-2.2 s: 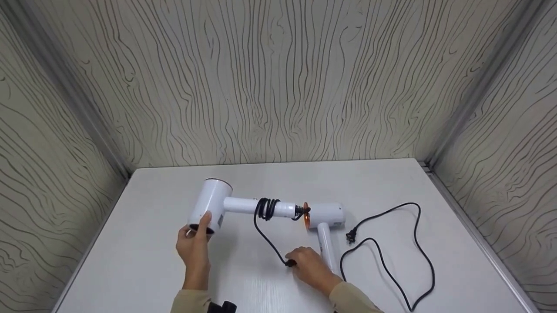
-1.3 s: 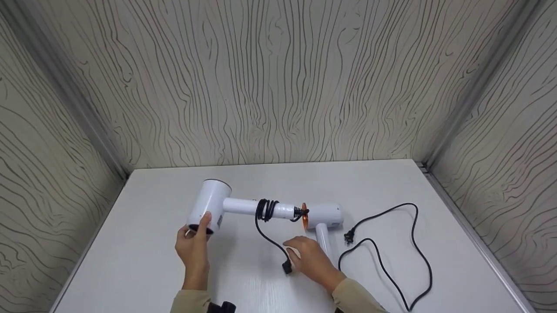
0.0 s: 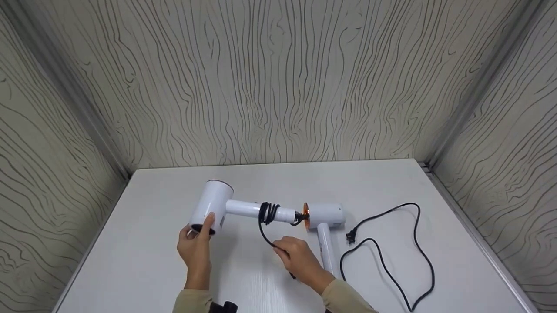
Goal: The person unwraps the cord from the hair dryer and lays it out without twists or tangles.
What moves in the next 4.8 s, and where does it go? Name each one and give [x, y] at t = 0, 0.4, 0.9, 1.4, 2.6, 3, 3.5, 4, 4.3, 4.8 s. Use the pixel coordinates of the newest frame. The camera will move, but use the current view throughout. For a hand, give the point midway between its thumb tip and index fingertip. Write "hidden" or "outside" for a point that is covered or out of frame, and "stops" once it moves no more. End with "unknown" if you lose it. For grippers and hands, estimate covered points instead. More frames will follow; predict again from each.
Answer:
white hair dryer with black cord: [235, 207] [234, 209] [233, 214] [233, 217] [222, 211] [222, 210] [228, 213] stops
left hand: [211, 225] [209, 227] [208, 229] [207, 229] [194, 228] [194, 228] [200, 231] [200, 230] [203, 228] [205, 229]
right hand: [279, 254] [282, 255] [290, 244] [304, 232] [310, 230] [308, 240] [302, 258] [301, 265] stops

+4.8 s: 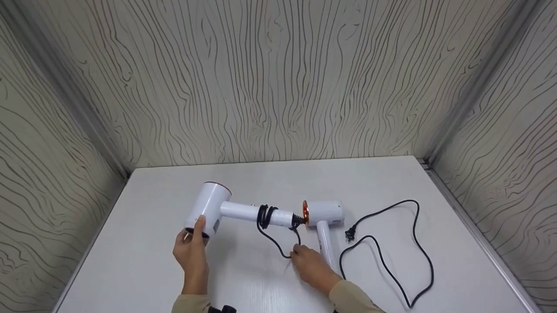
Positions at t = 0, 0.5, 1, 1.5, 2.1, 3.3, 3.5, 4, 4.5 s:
white hair dryer with black cord: [230, 210] [230, 209] [231, 209] [232, 210] [232, 211] [227, 218] [227, 219] [229, 224] [223, 221]
right hand: [302, 265] [300, 261] [294, 252] [282, 247] [280, 249] [289, 249] [293, 246] [298, 240] [302, 239]

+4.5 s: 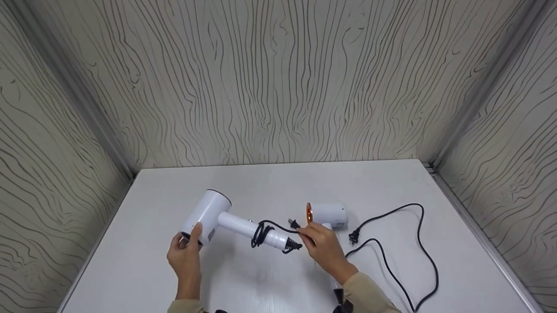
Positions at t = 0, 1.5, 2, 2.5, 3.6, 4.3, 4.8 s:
right hand: [305, 241] [289, 281] [289, 293] [291, 291] [294, 284] [286, 267] [282, 260]

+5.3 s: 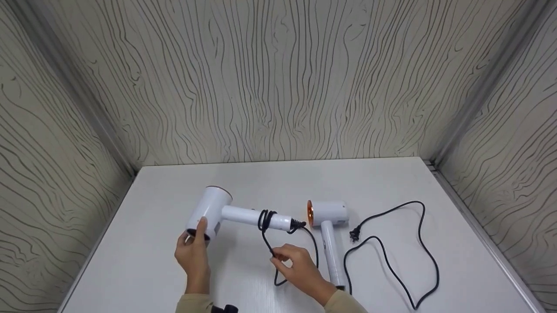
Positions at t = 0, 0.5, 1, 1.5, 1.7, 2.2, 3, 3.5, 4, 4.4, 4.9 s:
white hair dryer with black cord: [231, 213] [231, 215] [228, 218] [227, 221] [226, 221] [227, 225] [228, 230] [223, 229] [221, 227] stops
left hand: [205, 230] [205, 232] [203, 234] [202, 235] [202, 235] [201, 235] [200, 237] [194, 236] stops
right hand: [276, 265] [278, 266] [276, 270] [278, 269] [280, 266] [287, 257] [297, 248] [300, 247] [300, 251] [296, 263] [286, 273]

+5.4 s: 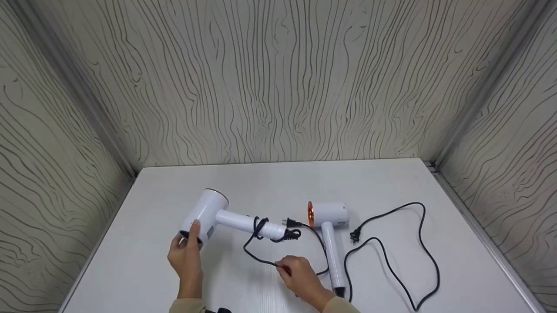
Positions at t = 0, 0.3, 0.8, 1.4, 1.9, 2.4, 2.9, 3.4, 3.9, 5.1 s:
right hand: [282, 273] [282, 273] [287, 272] [291, 268] [288, 269] [284, 275] [282, 272] [274, 269] [265, 265] [258, 275]

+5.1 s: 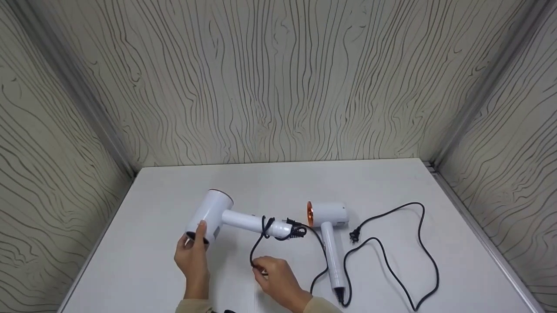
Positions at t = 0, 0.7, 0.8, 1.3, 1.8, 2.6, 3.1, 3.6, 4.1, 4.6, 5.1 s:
white hair dryer with black cord: [231, 218] [229, 220] [229, 220] [227, 221] [227, 222] [226, 223] [225, 224] [221, 223] [218, 219] stops
left hand: [205, 233] [203, 234] [203, 234] [201, 235] [200, 235] [197, 236] [197, 235] [192, 236] stops
right hand: [258, 275] [261, 279] [262, 279] [268, 269] [282, 256] [298, 243] [305, 238] [310, 237] [305, 239] [300, 248] [300, 250]

